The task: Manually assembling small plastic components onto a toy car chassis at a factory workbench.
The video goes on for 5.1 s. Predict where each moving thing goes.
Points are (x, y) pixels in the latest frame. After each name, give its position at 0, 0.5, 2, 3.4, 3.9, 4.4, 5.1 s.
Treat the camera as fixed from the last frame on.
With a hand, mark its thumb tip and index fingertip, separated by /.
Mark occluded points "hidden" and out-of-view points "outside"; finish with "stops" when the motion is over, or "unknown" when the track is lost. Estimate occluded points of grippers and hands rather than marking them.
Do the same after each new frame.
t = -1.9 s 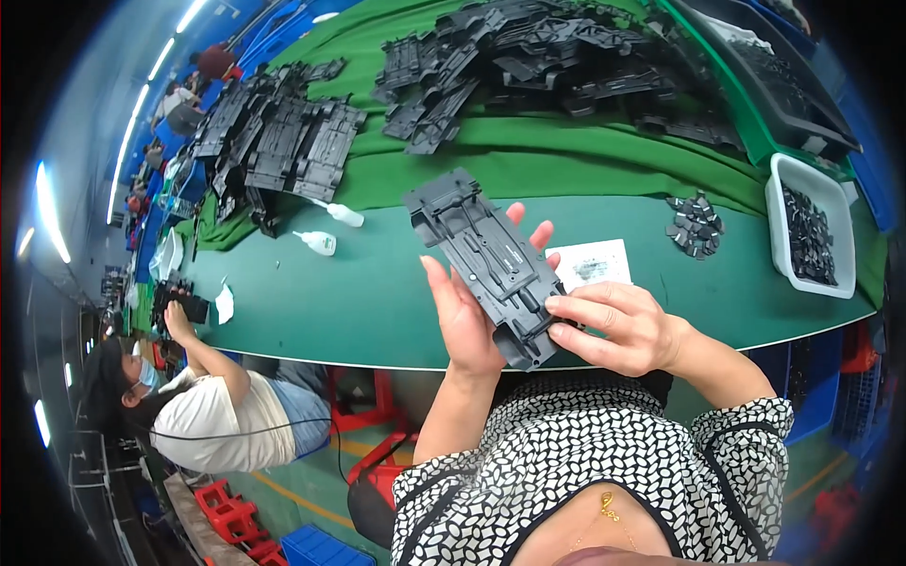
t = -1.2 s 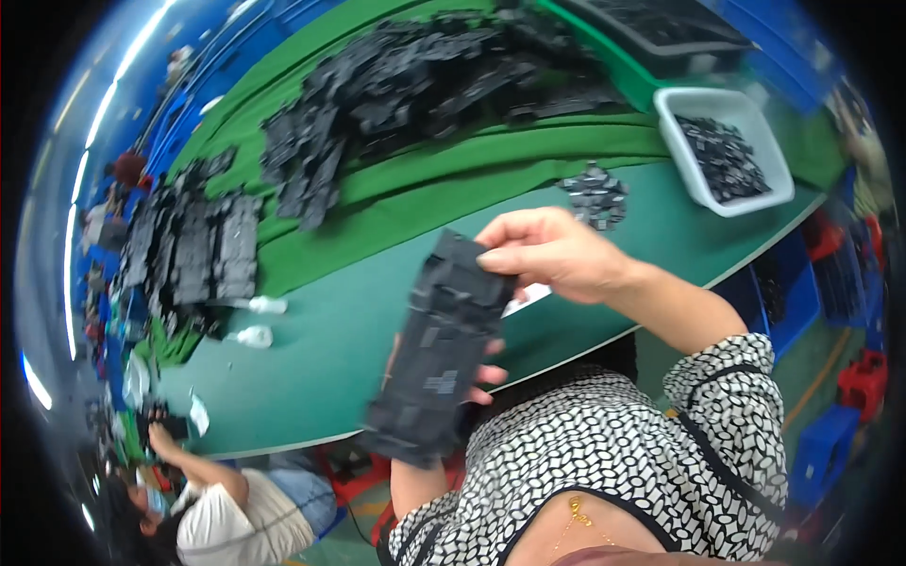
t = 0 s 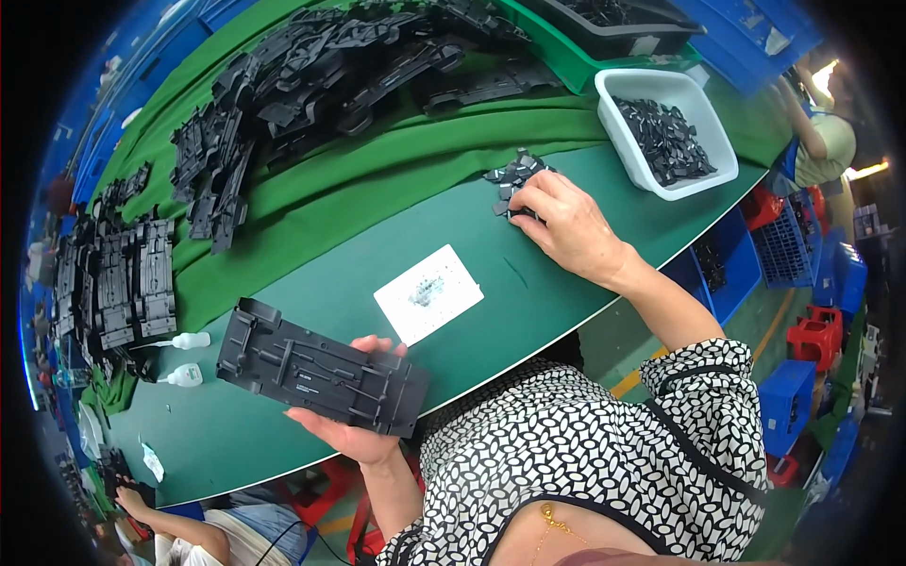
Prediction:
small black plastic tab: (510, 214) (493, 238) (430, 270) (441, 276) (426, 363) (428, 379) (427, 379)
right hand: (522, 220)/(524, 208) (503, 236)/(485, 226) (447, 265)/(446, 255) (446, 267)/(464, 268) (449, 353)/(432, 354) (467, 371)/(435, 373) (460, 373)/(444, 372)

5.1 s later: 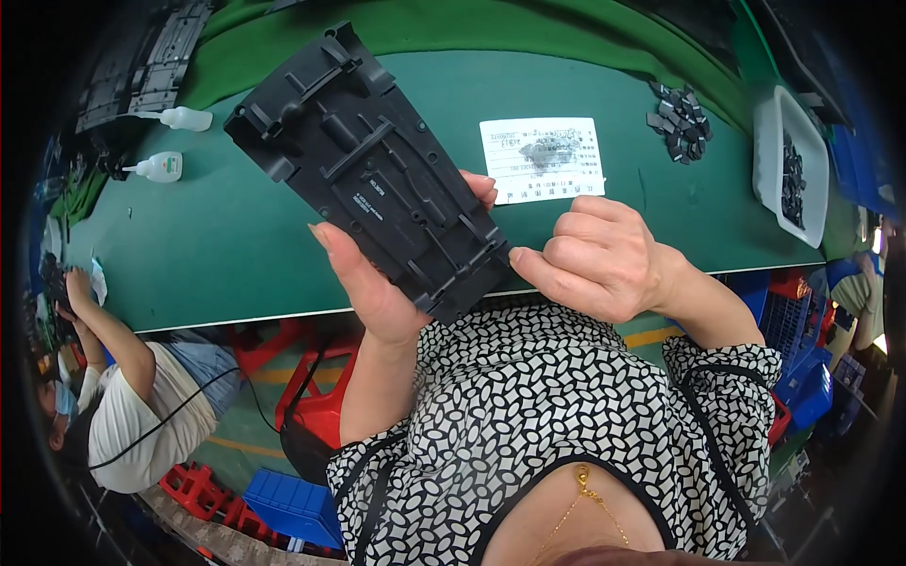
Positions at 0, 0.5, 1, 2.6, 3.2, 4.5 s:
black toy car chassis: (372, 177) (359, 184) (352, 222) (368, 192) (366, 191) (363, 184)
small black plastic tab: hidden hidden hidden (649, 97) (632, 125) (556, 153)
left hand: (296, 231)/(424, 154) (289, 251)/(418, 158) (289, 337)/(414, 182) (301, 250)/(392, 161) (299, 251)/(395, 158) (289, 252)/(410, 160)
right hand: (545, 267)/(536, 257) (547, 272)/(541, 260) (524, 262)/(527, 291) (663, 109)/(656, 100) (648, 127)/(634, 123) (574, 150)/(579, 142)

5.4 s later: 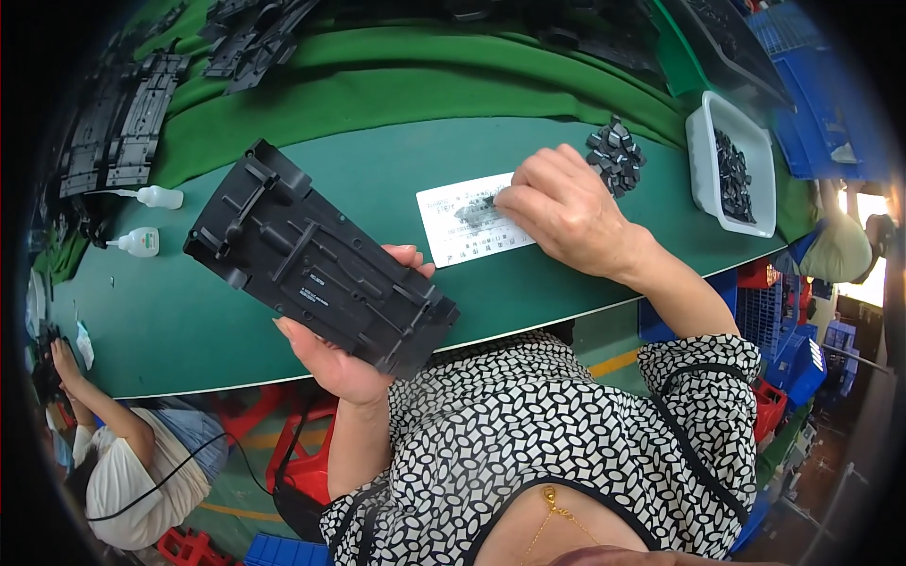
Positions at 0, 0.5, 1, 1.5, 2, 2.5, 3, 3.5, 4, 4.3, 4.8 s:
black toy car chassis: (328, 263) (330, 266) (297, 300) (273, 320) (265, 335) (276, 325) (237, 357) (315, 282) (317, 311) (331, 316) (109, 315)
small black plastic tab: (493, 202) (519, 187) (464, 308) (416, 364) (413, 361) (409, 365) (392, 375) hidden hidden hidden hidden
right hand: (521, 211)/(523, 205) (531, 179)/(540, 188) (479, 304)/(475, 292) (450, 351)/(422, 364) (454, 348)/(421, 359) (455, 366)/(425, 365) (450, 360)/(448, 354) (433, 366)/(429, 379) (409, 361)/(414, 377) (412, 364)/(419, 379) (578, 264)/(579, 267)

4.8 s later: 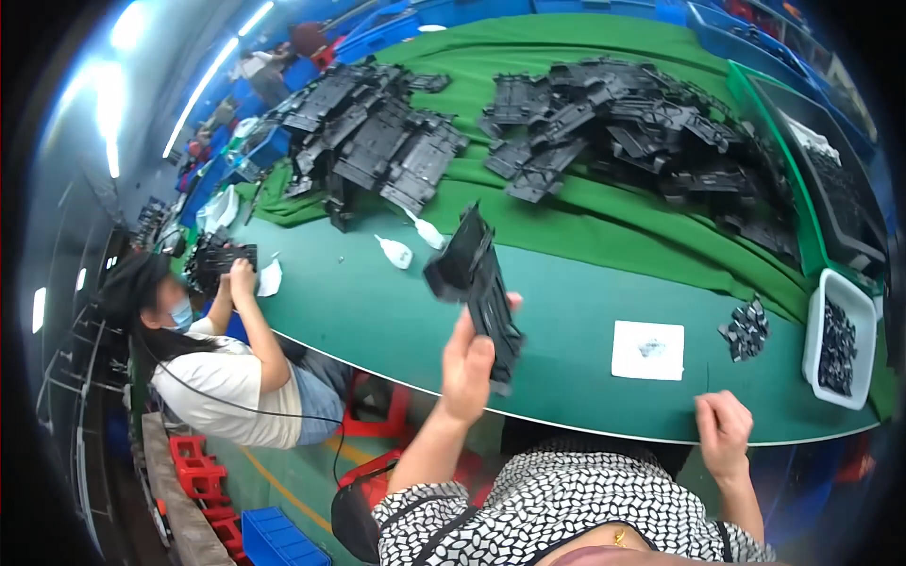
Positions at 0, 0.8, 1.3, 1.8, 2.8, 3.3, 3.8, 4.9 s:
black toy car chassis: (478, 294) (377, 144) stops
black toy car chassis: (518, 102) (518, 102) (518, 102) (515, 96) (643, 274) (600, 320) (618, 332) (592, 388)
left hand: (480, 338)/(496, 293) (415, 148)/(415, 142) (502, 114)/(477, 99) (519, 120)/(496, 102) (590, 349)/(593, 286) (496, 284)/(543, 302) (510, 273)/(548, 288) (523, 431)/(617, 392)
right hand: (702, 404)/(702, 406) (713, 403)/(716, 407) (712, 409)/(714, 411) (717, 412)/(721, 406) (727, 364)/(741, 347) (669, 349)/(669, 335) (663, 360)/(645, 365) (736, 340)/(737, 327)

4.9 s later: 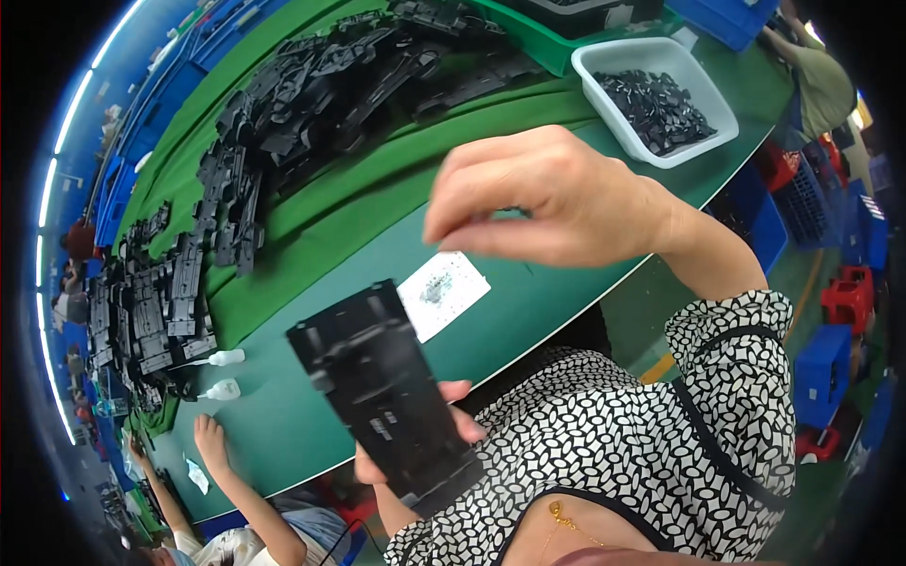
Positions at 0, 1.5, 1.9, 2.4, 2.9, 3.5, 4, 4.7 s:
black toy car chassis: (385, 399) (364, 383) (361, 380) (359, 377) (359, 377) hidden hidden (358, 378)
small black plastic tab: hidden (465, 267) (453, 273) (448, 278) (450, 288) (452, 276) (451, 278) (456, 379)
left hand: (370, 474)/(430, 368) (332, 403)/(354, 342) (334, 400)/(369, 336) (323, 403)/(347, 339) (319, 405)/(340, 339) unknown
right hand: (467, 241)/(458, 228) (471, 256)/(470, 258) (464, 265)/(466, 258) (460, 269)/(460, 261) (473, 283)/(469, 279) (456, 265)/(466, 263) (453, 271)/(464, 271) (486, 374)/(465, 372)

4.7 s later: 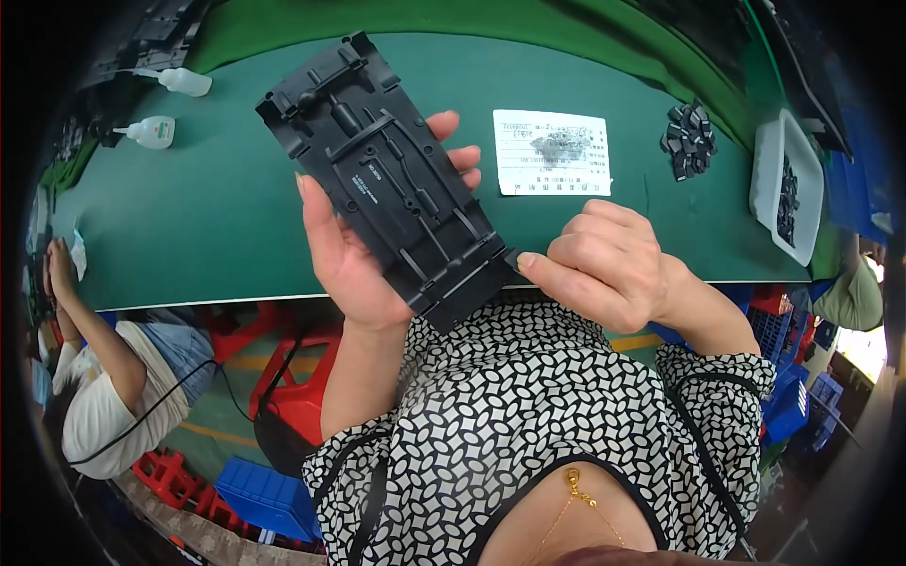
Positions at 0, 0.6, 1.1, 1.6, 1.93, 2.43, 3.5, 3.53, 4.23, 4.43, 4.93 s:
small black plastic tab: hidden hidden hidden hidden hidden (651, 142) (638, 142) (638, 141) (560, 142) (550, 147) (553, 140)
left hand: (288, 186)/(401, 108) (289, 188)/(396, 107) (286, 192)/(398, 109) (285, 193)/(404, 107) (280, 202)/(378, 125) unknown
right hand: (550, 275)/(541, 260) (541, 274)/(534, 263) (538, 276)/(520, 263) (541, 276)/(529, 261) (577, 262)/(562, 241) (665, 160)/(663, 145) (650, 142)/(637, 129) (649, 144)/(636, 131) (590, 144)/(586, 139) (579, 149)/(577, 147) (575, 145)/(577, 137)

